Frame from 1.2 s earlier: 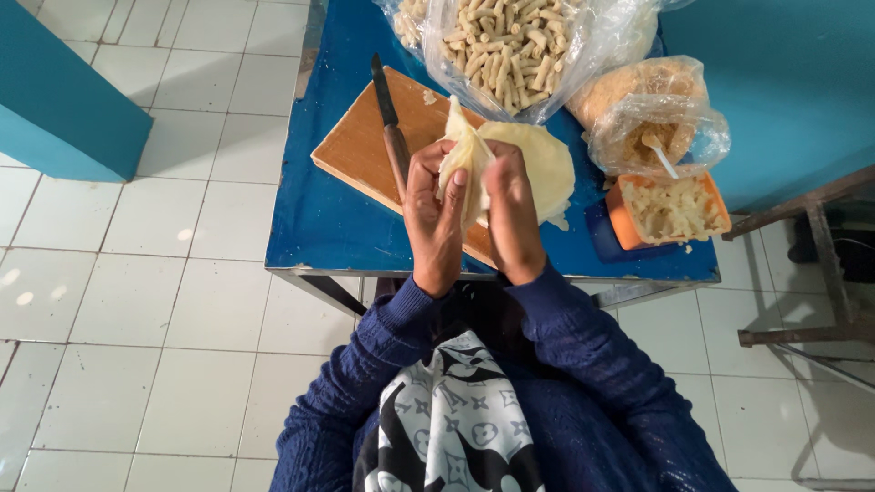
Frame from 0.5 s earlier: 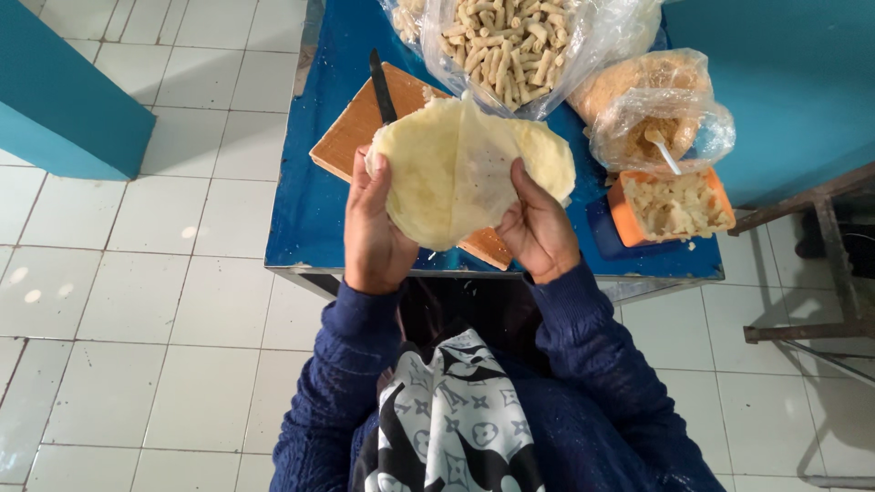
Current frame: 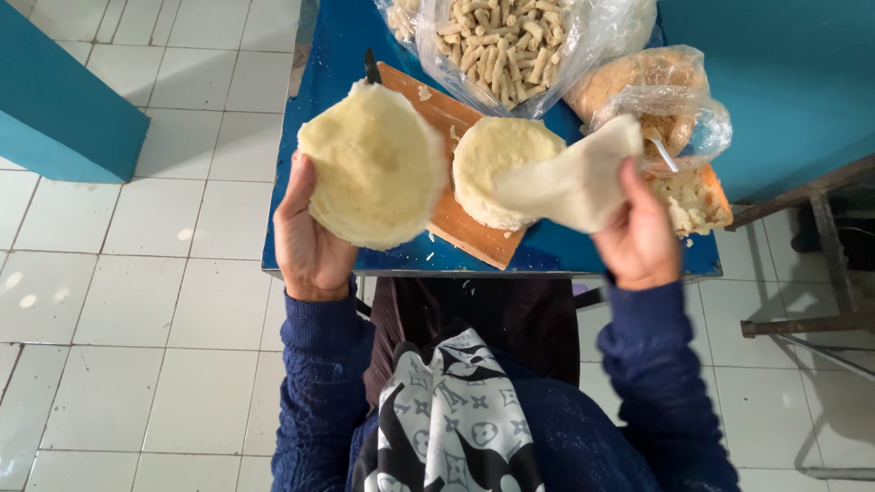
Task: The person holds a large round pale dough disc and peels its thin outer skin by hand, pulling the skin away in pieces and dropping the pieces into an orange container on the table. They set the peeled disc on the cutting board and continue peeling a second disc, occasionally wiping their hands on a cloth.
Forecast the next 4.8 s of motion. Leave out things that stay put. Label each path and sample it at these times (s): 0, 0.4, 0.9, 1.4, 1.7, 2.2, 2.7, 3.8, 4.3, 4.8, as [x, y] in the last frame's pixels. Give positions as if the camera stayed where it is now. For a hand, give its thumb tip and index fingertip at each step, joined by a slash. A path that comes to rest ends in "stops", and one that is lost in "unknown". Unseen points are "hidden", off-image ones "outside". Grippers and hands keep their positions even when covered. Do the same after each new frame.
stack of round pale dough wrappers: [372, 167] [345, 167] [359, 167] [387, 160] [412, 149] [447, 144] [433, 154] [427, 175] [377, 173] [357, 180]
thin round dough wrapper: [581, 178] [507, 164] [519, 168] [519, 168] [519, 168] [519, 168] [519, 168] [519, 168] [519, 168] hidden
thin round dough wrapper: hidden hidden hidden hidden hidden hidden [471, 151] [505, 175] [616, 179] [514, 167]
left hand: [297, 161]/[321, 134] [282, 170]/[294, 145] [300, 164]/[310, 141] [330, 157]/[344, 132] [360, 143]/[375, 118] [415, 159]/[422, 135] [413, 164]/[407, 140] [382, 165]/[391, 142] [329, 174]/[337, 138] [305, 188]/[323, 154]
right hand: [635, 164]/[609, 149] [529, 195]/[508, 161] [511, 218]/[498, 182] [465, 228]/[462, 163] [474, 209]/[459, 157] [447, 168]/[459, 157] [507, 148]/[486, 142] [535, 173]/[509, 156] [663, 168]/[648, 147] [520, 210]/[496, 177]

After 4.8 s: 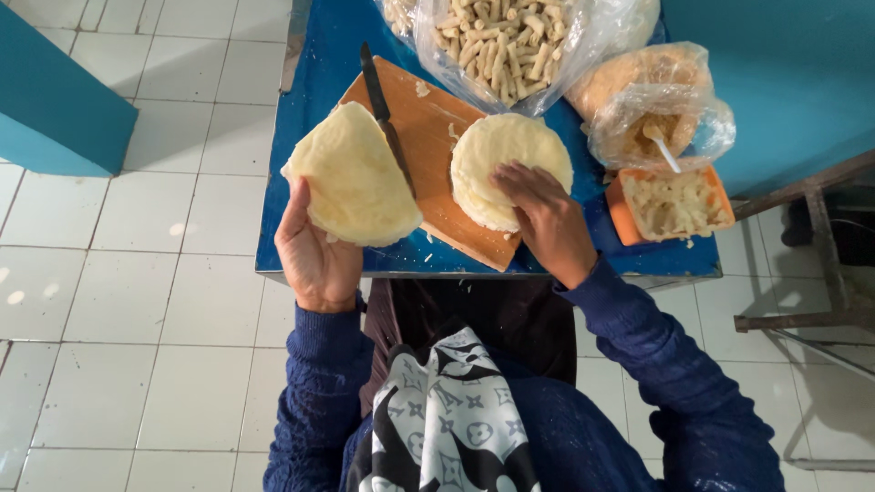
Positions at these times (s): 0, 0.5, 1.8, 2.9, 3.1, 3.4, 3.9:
stack of round pale dough wrappers: [351, 176] [407, 179] [446, 182] [448, 192] [429, 191] [401, 192] [347, 189]
thin round dough wrapper: hidden hidden hidden [485, 171] [491, 181] [491, 193] [653, 130]
left hand: [297, 184]/[316, 149] [365, 186]/[391, 151] [438, 208]/[409, 151] [445, 208]/[438, 180] [401, 192]/[401, 165] [355, 183]/[376, 156] [290, 189]/[313, 154]
right hand: [517, 207]/[493, 174] [494, 218]/[482, 173] [462, 210]/[467, 208] [492, 179]/[478, 163] [523, 173]/[493, 160] [538, 191]/[504, 181] [689, 145]/[665, 131]

